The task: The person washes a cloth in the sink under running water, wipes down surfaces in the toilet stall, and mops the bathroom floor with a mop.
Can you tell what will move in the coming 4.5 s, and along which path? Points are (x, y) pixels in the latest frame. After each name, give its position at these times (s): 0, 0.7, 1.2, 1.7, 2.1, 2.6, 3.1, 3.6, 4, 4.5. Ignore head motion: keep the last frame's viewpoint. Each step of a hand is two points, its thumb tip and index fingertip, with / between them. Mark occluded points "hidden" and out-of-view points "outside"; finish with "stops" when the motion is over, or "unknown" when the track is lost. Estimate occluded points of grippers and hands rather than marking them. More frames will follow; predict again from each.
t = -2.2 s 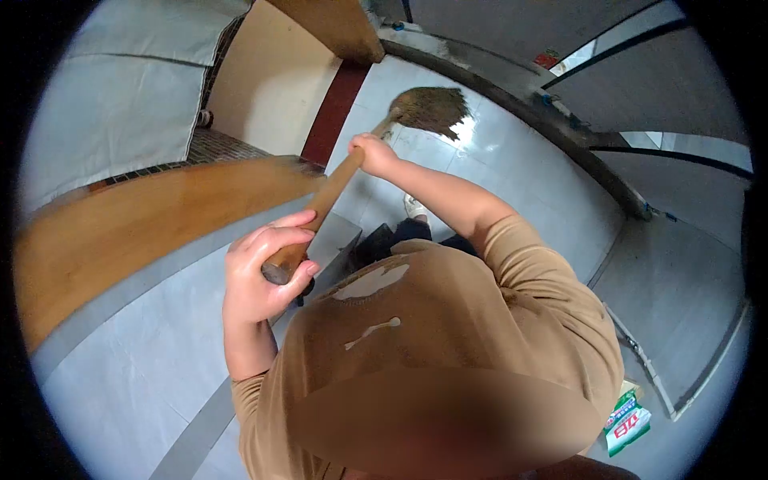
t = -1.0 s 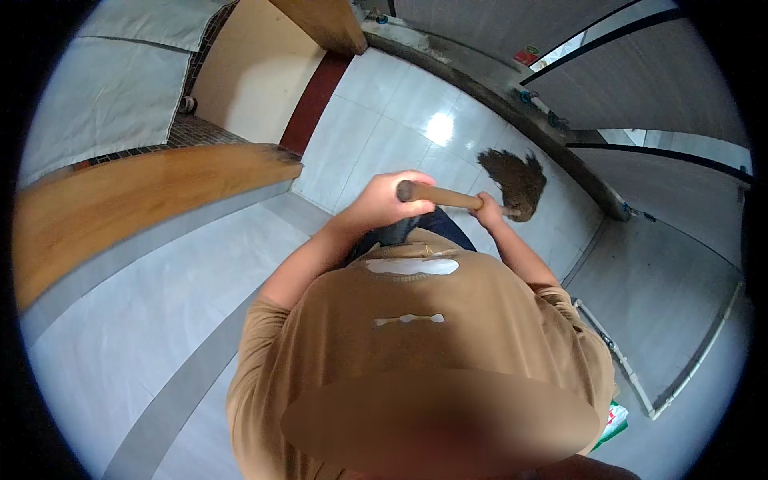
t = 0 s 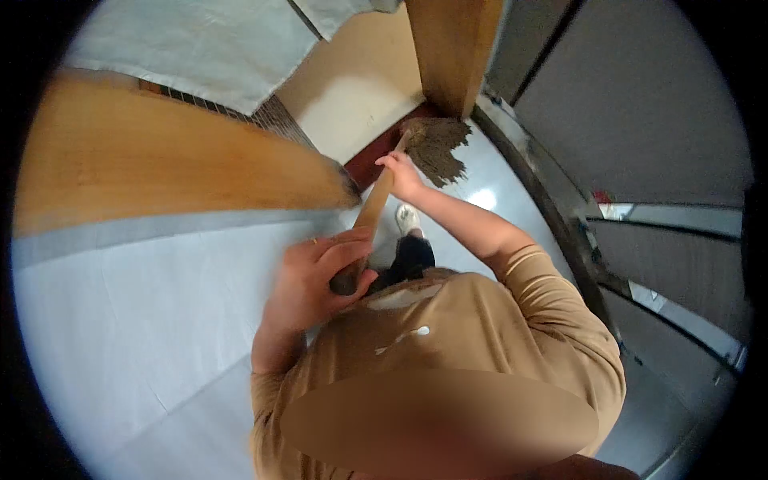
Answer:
wooden-handled string mop: (388, 178) (310, 98) (352, 30) (373, 31) (344, 50) (341, 77) (491, 58) (584, 108) (571, 109) (594, 109)
dark grey cloth: hidden hidden hidden hidden (300, 86) (219, 119) hidden (72, 301) (140, 311) (348, 175)
grey toilet stall door: (636, 120) (636, 120) (636, 120) (636, 120) (636, 120) (636, 120) (636, 120) (666, 135) (666, 119) (655, 84)
left hand: (367, 273)/(364, 247) (289, 123)/(286, 114) (355, 31)/(353, 28) (353, 41)/(352, 34) (306, 78)/(301, 68) (203, 105)/(204, 83) unknown
right hand: (381, 180)/(382, 163) (313, 117)/(314, 124) (359, 37)/(360, 42) (381, 33)/(381, 36) (346, 69)/(346, 73) (351, 91)/(340, 94) (429, 34)/(359, 25) (529, 78)/(497, 75) (516, 89)/(493, 92) (549, 96)/(536, 92)

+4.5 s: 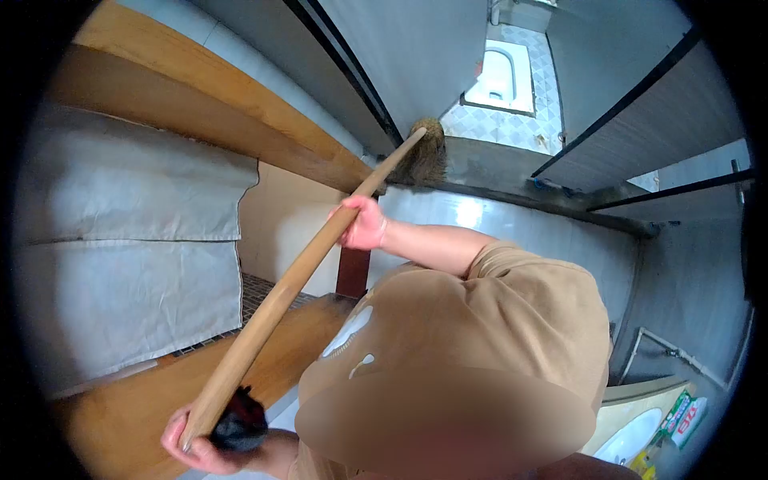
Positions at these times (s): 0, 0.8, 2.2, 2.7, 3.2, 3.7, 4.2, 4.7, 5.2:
wooden-handled string mop: (350, 210) (422, 125) (508, 104) (450, 165) (412, 108) (399, 148) (384, 165) (415, 97) (396, 141)
dark grey cloth: (240, 422) (330, 204) (448, 184) (253, 353) (299, 274) (271, 337) (265, 355) (359, 205) (177, 300)
grey toilet stall door: (414, 54) outside stops
left hand: (191, 438)/(174, 418) (319, 182)/(305, 163) (463, 158)/(457, 147) (270, 313)/(273, 303) (302, 246)/(294, 227) (266, 290)/(257, 280) (249, 302)/(253, 301) (344, 169)/(344, 170) (172, 241)/(175, 234)
right hand: (348, 198)/(335, 211) (429, 117)/(431, 123) (493, 109)/(493, 112) (425, 177)/(423, 181) (396, 118)/(399, 122) (367, 170)/(366, 176) (365, 180)/(370, 183) (401, 106)/(403, 110) (378, 151)/(375, 155)

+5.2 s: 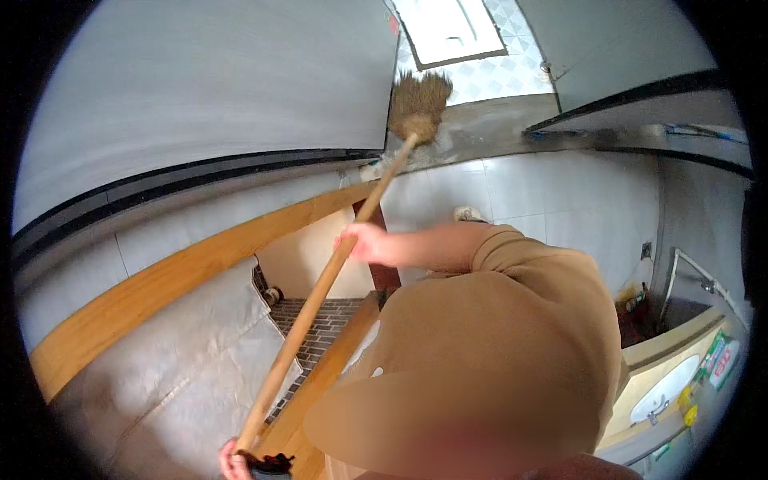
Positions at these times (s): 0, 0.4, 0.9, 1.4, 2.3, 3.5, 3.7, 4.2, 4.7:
wooden-handled string mop: (358, 226) (402, 210) (430, 263) (536, 292) (651, 286) hidden hidden hidden hidden
dark grey cloth: (270, 467) (246, 421) (235, 419) (325, 438) (684, 398) (691, 232) (700, 242) (707, 247) (707, 257)
left hand: (242, 439)/(237, 424) (204, 405)/(201, 392) (192, 410)/(193, 396) (293, 440)/(295, 424) (690, 389)/(701, 382) (702, 223)/(700, 207) (711, 232)/(708, 217) (716, 238)/(714, 226) (718, 246)/(715, 234)
right hand: (346, 229)/(345, 231) (393, 220)/(391, 219) (423, 290)/(423, 285) (548, 302)/(545, 292) (640, 289)/(653, 277) unknown

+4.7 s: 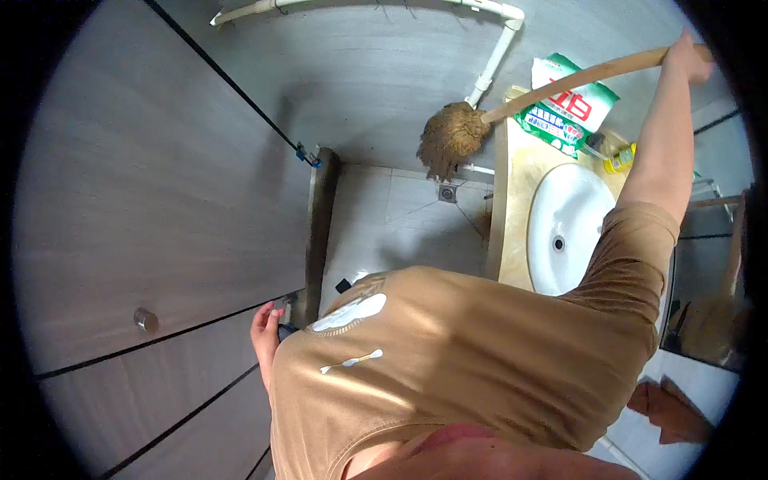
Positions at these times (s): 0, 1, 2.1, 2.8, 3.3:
wooden-handled string mop: (558, 86) (439, 199) hidden hidden hidden
dark grey cloth: (286, 332) (335, 446) outside outside outside
left hand: (274, 312)/(271, 305) (310, 447)/(310, 440) outside outside outside

